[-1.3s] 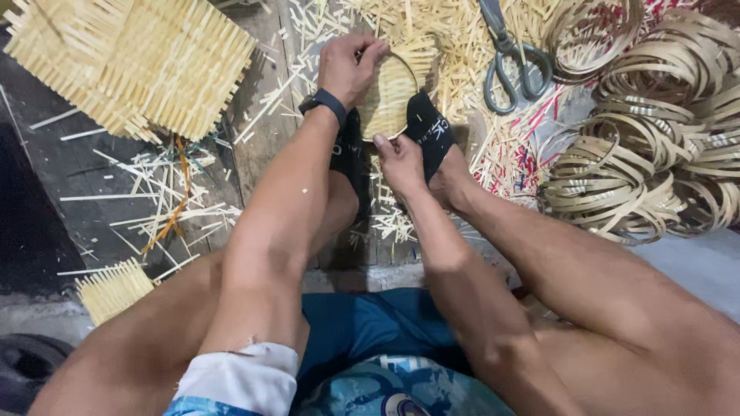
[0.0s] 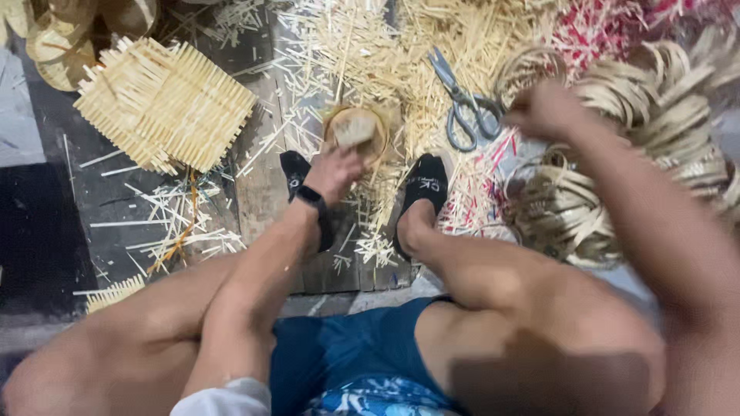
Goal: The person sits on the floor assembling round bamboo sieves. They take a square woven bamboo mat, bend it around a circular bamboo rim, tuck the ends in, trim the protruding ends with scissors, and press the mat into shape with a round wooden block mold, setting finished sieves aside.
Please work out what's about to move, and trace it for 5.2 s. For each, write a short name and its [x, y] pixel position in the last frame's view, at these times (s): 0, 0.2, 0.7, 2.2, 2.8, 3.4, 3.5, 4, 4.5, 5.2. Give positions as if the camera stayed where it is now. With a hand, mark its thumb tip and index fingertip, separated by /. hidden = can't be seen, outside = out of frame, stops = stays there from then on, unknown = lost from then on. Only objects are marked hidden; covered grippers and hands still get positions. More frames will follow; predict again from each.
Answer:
large metal scissors: [465, 104] [461, 102] [460, 115] [415, 118] [424, 120] [417, 121] [424, 123] [425, 118] [420, 124] [457, 92]
round wooden mold with block on top: [355, 132] [356, 138] [373, 125] [371, 123] [365, 124] [366, 119] [365, 118] [362, 118] [355, 117] [362, 121]
left hand: [356, 172]/[361, 169] [353, 171]/[349, 156] [372, 153]/[377, 115] [370, 152]/[355, 109] [381, 156]/[365, 109] [378, 157]/[385, 119] [375, 153]/[368, 112] [362, 155]/[375, 115] [369, 156]/[375, 130] [341, 112]/[339, 109]
right hand: [501, 120]/[510, 115] [468, 139]/[482, 125] [456, 152]/[468, 135] [433, 133]/[452, 116] [438, 129]/[455, 116] [435, 136]/[452, 122] [437, 134]/[454, 127] [435, 131]/[456, 118] [436, 132]/[450, 123] [448, 127]/[474, 100]

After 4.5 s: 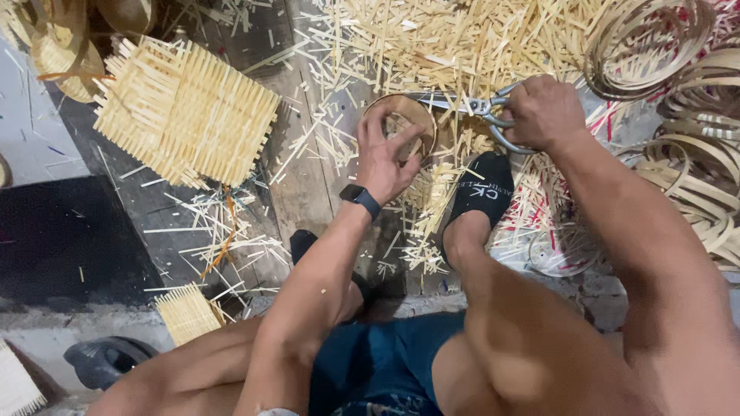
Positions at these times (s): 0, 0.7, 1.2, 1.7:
large metal scissors: [480, 107] [535, 60] [541, 69] [541, 69]
thin bamboo rim ring: [398, 129] [402, 134] [415, 140] [407, 139]
left hand: [416, 160]/[423, 129] [381, 103]/[378, 96] [408, 104]/[404, 99] [373, 144]/[382, 142]
right hand: [501, 116]/[520, 102] [516, 107]/[558, 69] [443, 127]/[449, 128] [442, 142]/[444, 142]

